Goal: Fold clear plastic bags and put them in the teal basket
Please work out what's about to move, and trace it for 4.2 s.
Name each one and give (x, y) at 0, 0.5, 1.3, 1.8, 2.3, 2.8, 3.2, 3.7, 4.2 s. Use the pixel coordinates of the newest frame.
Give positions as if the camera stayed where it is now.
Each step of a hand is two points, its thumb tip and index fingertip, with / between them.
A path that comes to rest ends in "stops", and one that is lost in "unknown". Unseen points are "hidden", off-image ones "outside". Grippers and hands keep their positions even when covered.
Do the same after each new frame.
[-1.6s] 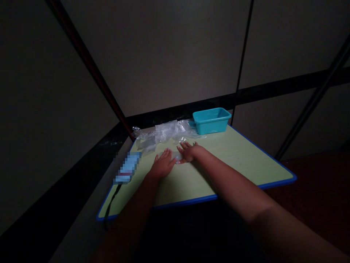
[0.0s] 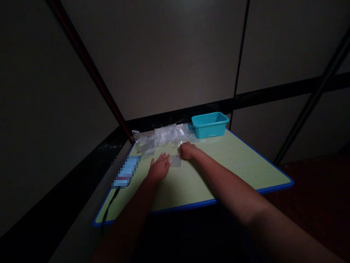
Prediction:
left hand: (169, 162)/(171, 155) (170, 162)/(171, 155) (177, 165)/(171, 154) (179, 167)/(173, 155) (185, 172)/(177, 159) (183, 169)/(179, 158) (176, 162)/(173, 150) (176, 161)/(171, 147) (171, 158)/(168, 149)
right hand: (178, 156)/(181, 152) (177, 153)/(178, 153) (180, 159)/(176, 157) (176, 157)/(175, 150) (171, 156)/(171, 149) (172, 156)/(172, 149) (173, 155)/(172, 149) (170, 157)/(170, 152) (168, 154)/(170, 149)

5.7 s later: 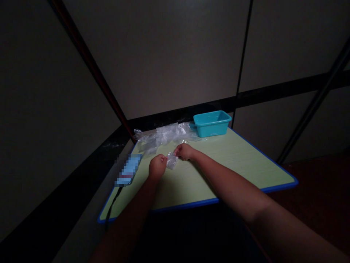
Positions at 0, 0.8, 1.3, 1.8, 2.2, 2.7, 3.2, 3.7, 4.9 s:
left hand: (167, 157)/(166, 162) (159, 152)/(163, 156) (161, 154)/(163, 156) (168, 158)/(166, 156) (173, 161)/(174, 153) (176, 163)/(173, 154) (174, 162)/(172, 153) (169, 164)/(163, 155) (180, 167)/(176, 152)
right hand: (175, 155)/(175, 156) (175, 155)/(173, 154) (176, 157)/(172, 154) (174, 157)/(172, 154) (173, 157)/(173, 154) (176, 156)/(173, 145) (176, 158)/(173, 148) (174, 157)/(171, 147) (177, 154)/(175, 145)

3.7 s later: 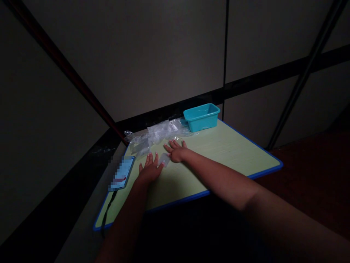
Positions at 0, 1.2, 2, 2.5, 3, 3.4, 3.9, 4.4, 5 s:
left hand: (163, 162)/(157, 154) (173, 165)/(169, 150) (163, 158)/(156, 150) (169, 157)/(166, 152) (169, 157)/(160, 154) (160, 157)/(160, 150) (165, 160)/(160, 151) stops
right hand: (167, 155)/(164, 145) (170, 152)/(168, 143) (171, 153)/(166, 143) (165, 156)/(160, 148) (167, 159)/(162, 150) (168, 153)/(163, 147) (166, 158)/(160, 151) (161, 159)/(156, 150) (160, 163)/(159, 155)

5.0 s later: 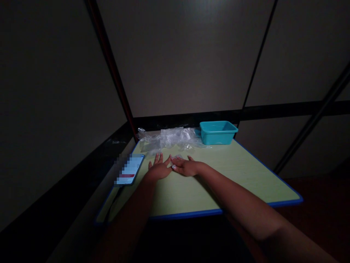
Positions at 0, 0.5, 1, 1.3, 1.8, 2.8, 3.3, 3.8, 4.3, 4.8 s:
left hand: (174, 166)/(170, 156) (174, 165)/(170, 156) (173, 165)/(170, 156) (175, 165)/(170, 156) (174, 165)/(170, 155) (173, 161)/(170, 153) (159, 144)/(168, 147) (149, 143)/(163, 142) (149, 145)/(164, 144) (169, 161)/(172, 159)
right hand: (172, 168)/(170, 159) (173, 164)/(170, 156) (173, 164)/(170, 158) (174, 161)/(172, 153) (175, 158)/(174, 153) (176, 163)/(175, 153) (177, 162)/(175, 153) (169, 170)/(171, 152) (171, 171)/(170, 157) (173, 170)/(170, 158)

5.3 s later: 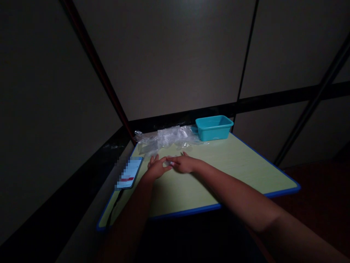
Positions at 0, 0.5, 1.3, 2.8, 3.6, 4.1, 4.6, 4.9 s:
small clear plastic bag: (168, 162) (168, 161) (172, 162) (174, 163) (171, 164) (174, 158) stops
left hand: (171, 167)/(168, 158) (173, 167)/(164, 154) (173, 168)/(162, 154) (168, 161)/(162, 153) (167, 162)/(162, 153) (174, 162)/(172, 151) (169, 159)/(169, 151) (173, 164)/(172, 156)
right hand: (171, 164)/(165, 160) (178, 169)/(166, 166) (175, 157)/(174, 152) (177, 160)/(174, 151) (172, 166)/(166, 158) (177, 160)/(173, 151) (180, 150)/(179, 147) (179, 154)/(184, 152)

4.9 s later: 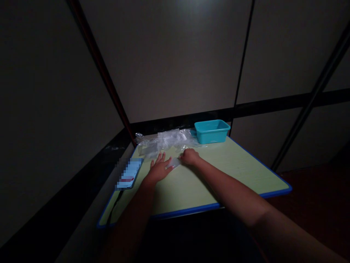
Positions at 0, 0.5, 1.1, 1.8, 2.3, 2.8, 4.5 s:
small clear plastic bag: (175, 162) (172, 162) (173, 163) (170, 162) (172, 164) (174, 167) (232, 143)
right hand: (179, 157)/(183, 155) (174, 163)/(179, 158) (178, 159)/(175, 154) (175, 155)/(172, 150) (172, 156)/(172, 154) (170, 159)/(175, 160) (236, 132)/(237, 137)

